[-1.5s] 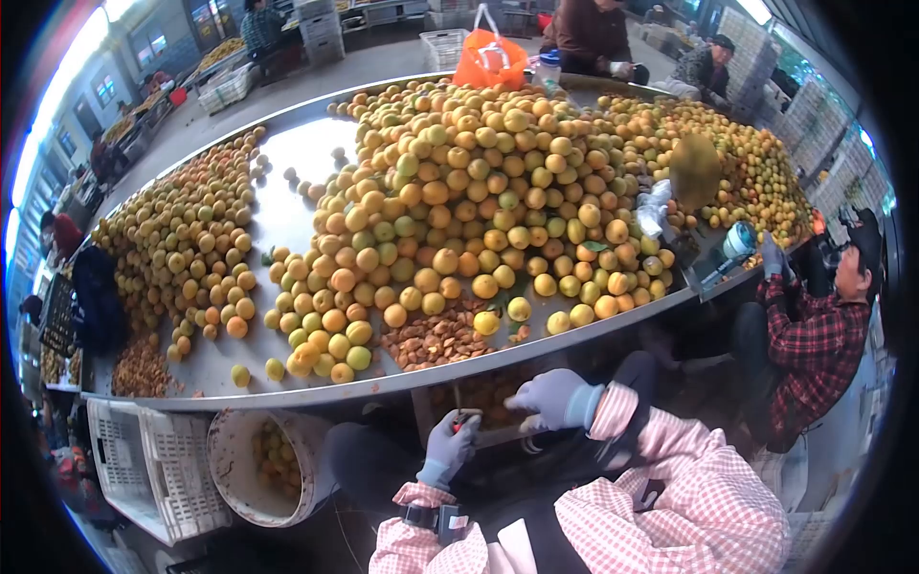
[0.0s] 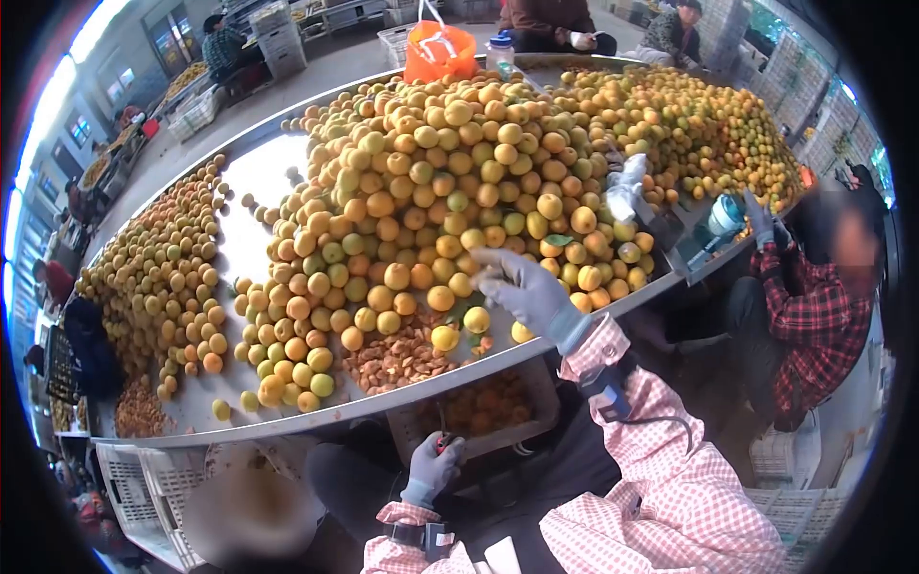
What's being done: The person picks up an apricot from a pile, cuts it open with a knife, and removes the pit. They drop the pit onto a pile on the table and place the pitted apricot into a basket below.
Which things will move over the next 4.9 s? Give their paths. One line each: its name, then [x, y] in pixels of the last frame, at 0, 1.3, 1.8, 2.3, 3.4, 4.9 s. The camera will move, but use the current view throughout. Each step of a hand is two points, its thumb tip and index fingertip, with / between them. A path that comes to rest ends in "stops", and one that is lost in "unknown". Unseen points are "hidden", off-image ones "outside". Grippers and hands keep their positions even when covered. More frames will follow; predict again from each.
red-handled curved knife: [442, 433] [449, 440] [449, 441] hidden [514, 489] [509, 470]
yellow-orange apricot: hidden hidden hidden hidden [548, 482] [528, 482]
left hand: [460, 440]/[457, 444] [468, 438]/[468, 438] [465, 436]/[467, 432] [517, 467]/[519, 463] [523, 500]/[511, 485] [504, 485]/[496, 465]
right hand: [486, 283]/[478, 252] [451, 311]/[431, 289] [485, 362]/[473, 338] [514, 444]/[503, 440] [546, 504]/[526, 465] [511, 495]/[515, 467]

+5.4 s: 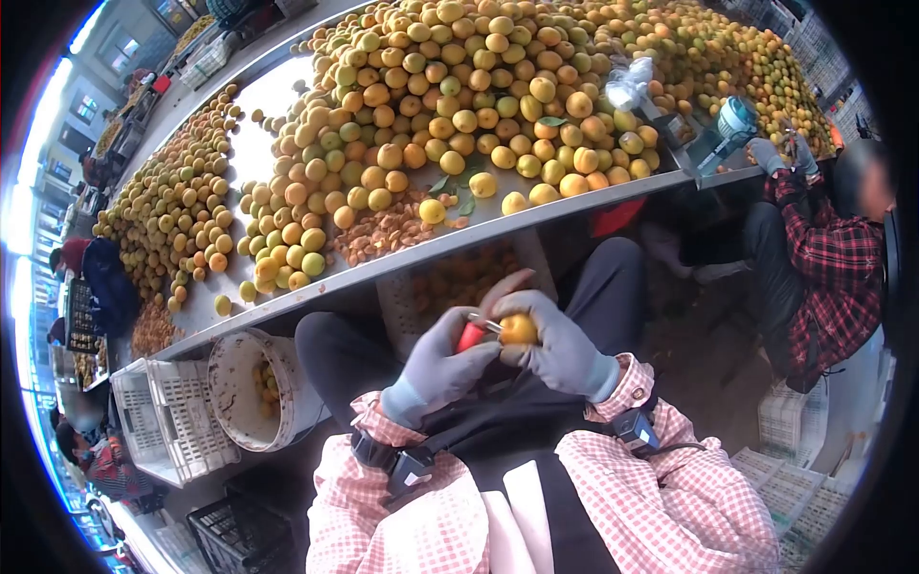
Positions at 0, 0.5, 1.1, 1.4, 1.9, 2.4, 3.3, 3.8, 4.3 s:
red-handled curved knife: [477, 327] [475, 366] [469, 381] [481, 357] [472, 334] [471, 328] [475, 329] [466, 341] [468, 345]
yellow-orange apricot: [518, 330] [532, 332] [506, 356] [503, 341] [508, 292] [509, 296] [497, 305] [511, 297] [501, 349]
left hand: [492, 350]/[482, 323] [484, 374]/[482, 338] [477, 388]/[470, 358] [483, 370]/[471, 342] [487, 351]/[469, 334] [479, 342]/[463, 331] [465, 341]/[455, 338] [464, 363]/[451, 351] [501, 370]/[476, 314]
right hand: [509, 347]/[508, 308] [522, 371]/[518, 317] [491, 393]/[492, 343] [482, 371]/[492, 319] [525, 297]/[499, 260] [509, 312]/[498, 271] [507, 303]/[479, 303] [528, 285]/[506, 292] [503, 315]/[483, 333]

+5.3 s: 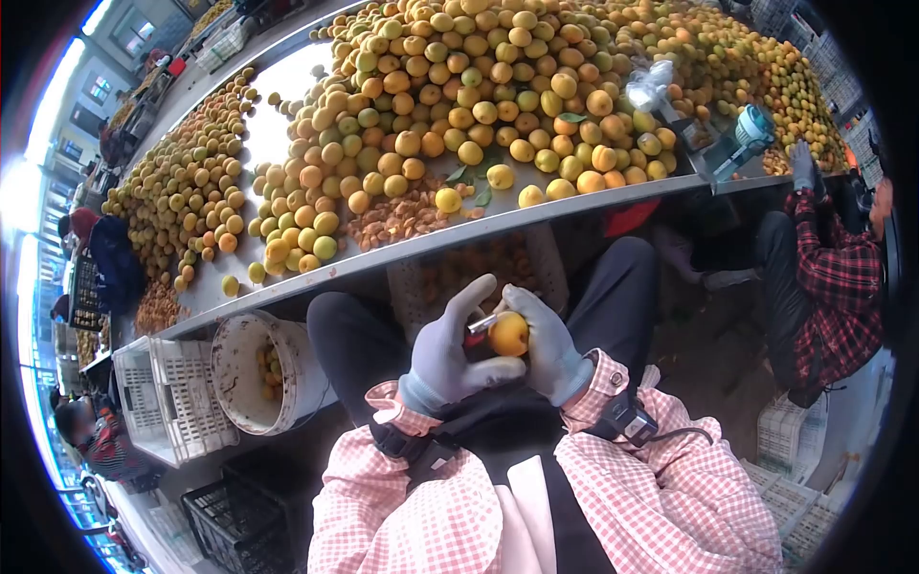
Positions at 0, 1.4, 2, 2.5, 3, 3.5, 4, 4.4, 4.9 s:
red-handled curved knife: [480, 329] [481, 307] [442, 279] [458, 296] [428, 304] [419, 322] [410, 327] [408, 340] [398, 333]
yellow-orange apricot: [508, 333] [505, 321] [491, 309] [492, 314] [495, 394] [503, 377] [502, 375] [500, 380] [490, 378]
brown apricot pit: hidden hidden [461, 305] hidden hidden hidden [501, 375] [503, 381] [492, 379]
left hand: [511, 354]/[481, 278] [512, 322]/[505, 291] [429, 278]/[470, 276] [476, 295]/[479, 282] [444, 310]/[467, 279] [389, 281]/[415, 263] [386, 297]/[428, 284] [380, 327]/[436, 331] [364, 313]/[421, 309]
right hand: [502, 306]/[499, 308] [530, 291]/[519, 308] [526, 274]/[507, 292] [483, 317]/[486, 277] [482, 372]/[463, 377] [488, 361]/[479, 357] [485, 387]/[480, 362] [484, 398]/[475, 371] [477, 400]/[469, 363]

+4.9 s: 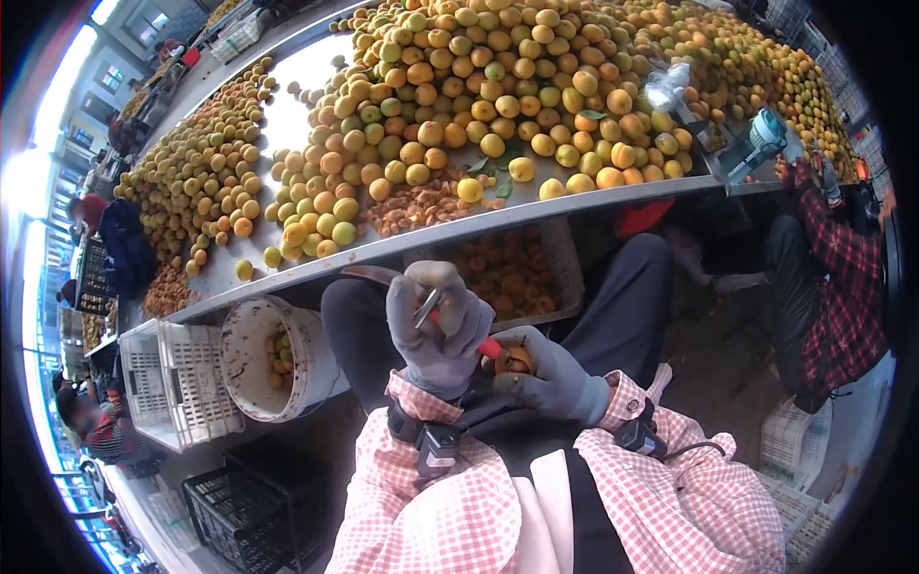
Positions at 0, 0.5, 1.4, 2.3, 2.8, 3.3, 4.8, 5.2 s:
red-handled curved knife: [429, 309] [421, 313] [360, 313] [247, 448] [250, 448] [327, 328] [496, 310] [508, 322]
yellow-orange apricot: [431, 133] [431, 133] [431, 133] [431, 133] [431, 133] [431, 133] [527, 291] [538, 311]
brown apricot pit: [514, 364] [513, 364] hidden [250, 367] [272, 349] hidden hidden hidden
left hand: [394, 288]/[454, 285] [374, 298]/[453, 283] [322, 295]/[367, 295] [219, 438]/[244, 444] [229, 441]/[250, 443] [305, 312]/[331, 313] [508, 339]/[509, 328] [511, 340]/[505, 318]
right hand: [498, 385]/[491, 348] [490, 381]/[484, 337] [528, 257]/[523, 263] [244, 373]/[249, 376] [265, 353]/[270, 360] [430, 174]/[437, 159] [519, 273]/[513, 269] [525, 339]/[521, 286]

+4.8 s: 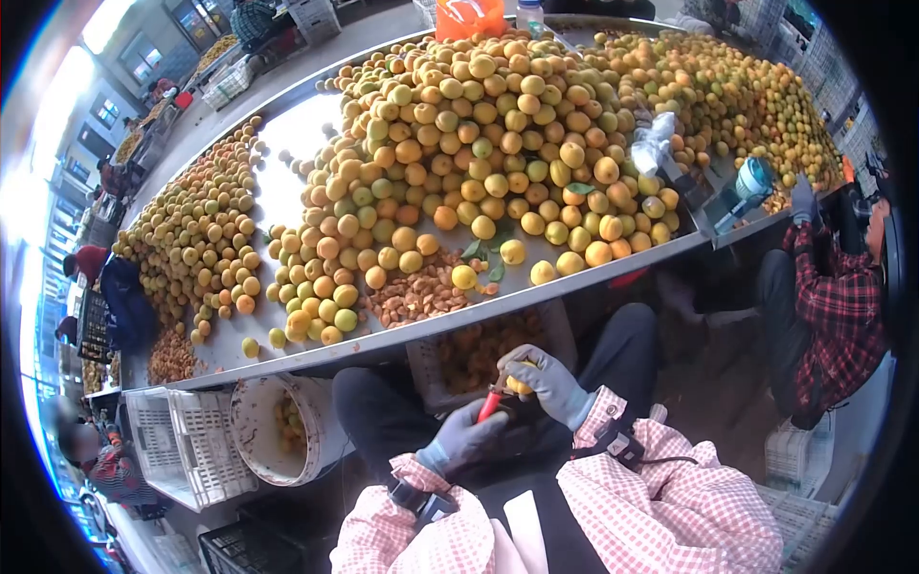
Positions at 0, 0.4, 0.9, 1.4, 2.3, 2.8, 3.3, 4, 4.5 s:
red-handled curved knife: [494, 397] [504, 413] [506, 429] [509, 421] [496, 414] [502, 439] [510, 424] [509, 408] [497, 407]
yellow-orange apricot: [521, 379] [531, 402] [529, 421] [531, 416] [567, 379] [544, 413] [540, 408] [544, 370] [526, 374]
left hand: [506, 424]/[506, 411] [508, 429]/[502, 410] [505, 453]/[504, 428] [519, 444]/[515, 424] [514, 414]/[501, 393] [510, 446]/[510, 420] [524, 437]/[520, 403] [520, 416]/[510, 405] [505, 411]/[493, 405]
right hand: [513, 367]/[507, 362] [520, 432]/[515, 384] [515, 452]/[511, 410] [517, 442]/[518, 401] [565, 403]/[555, 356] [536, 444]/[534, 392] [532, 439]/[529, 387] [559, 384]/[528, 353] [539, 390]/[515, 360]

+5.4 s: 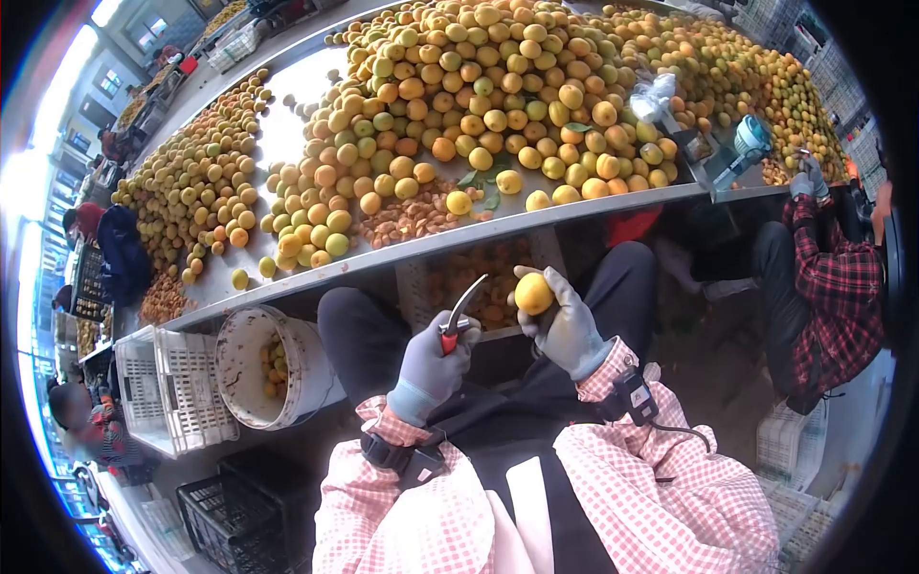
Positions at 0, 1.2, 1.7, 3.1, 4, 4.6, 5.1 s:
red-handled curved knife: [451, 329] [500, 360] [498, 371] [519, 363] [487, 312] [431, 274] [460, 286]
yellow-orange apricot: [534, 293] [559, 339] [548, 349] [529, 356] [517, 312] [532, 291] [529, 293]
left hand: [473, 342]/[475, 326] [507, 365]/[523, 324] [506, 380]/[514, 339] [540, 377]/[535, 307] [527, 314]/[522, 276] [445, 269]/[485, 269] [487, 286]/[476, 266]
right hand: [557, 268]/[526, 274] [542, 366]/[539, 321] [525, 385]/[528, 328] [527, 322]/[514, 328] [522, 302]/[529, 281] [541, 252]/[519, 267] [530, 271]/[515, 280]

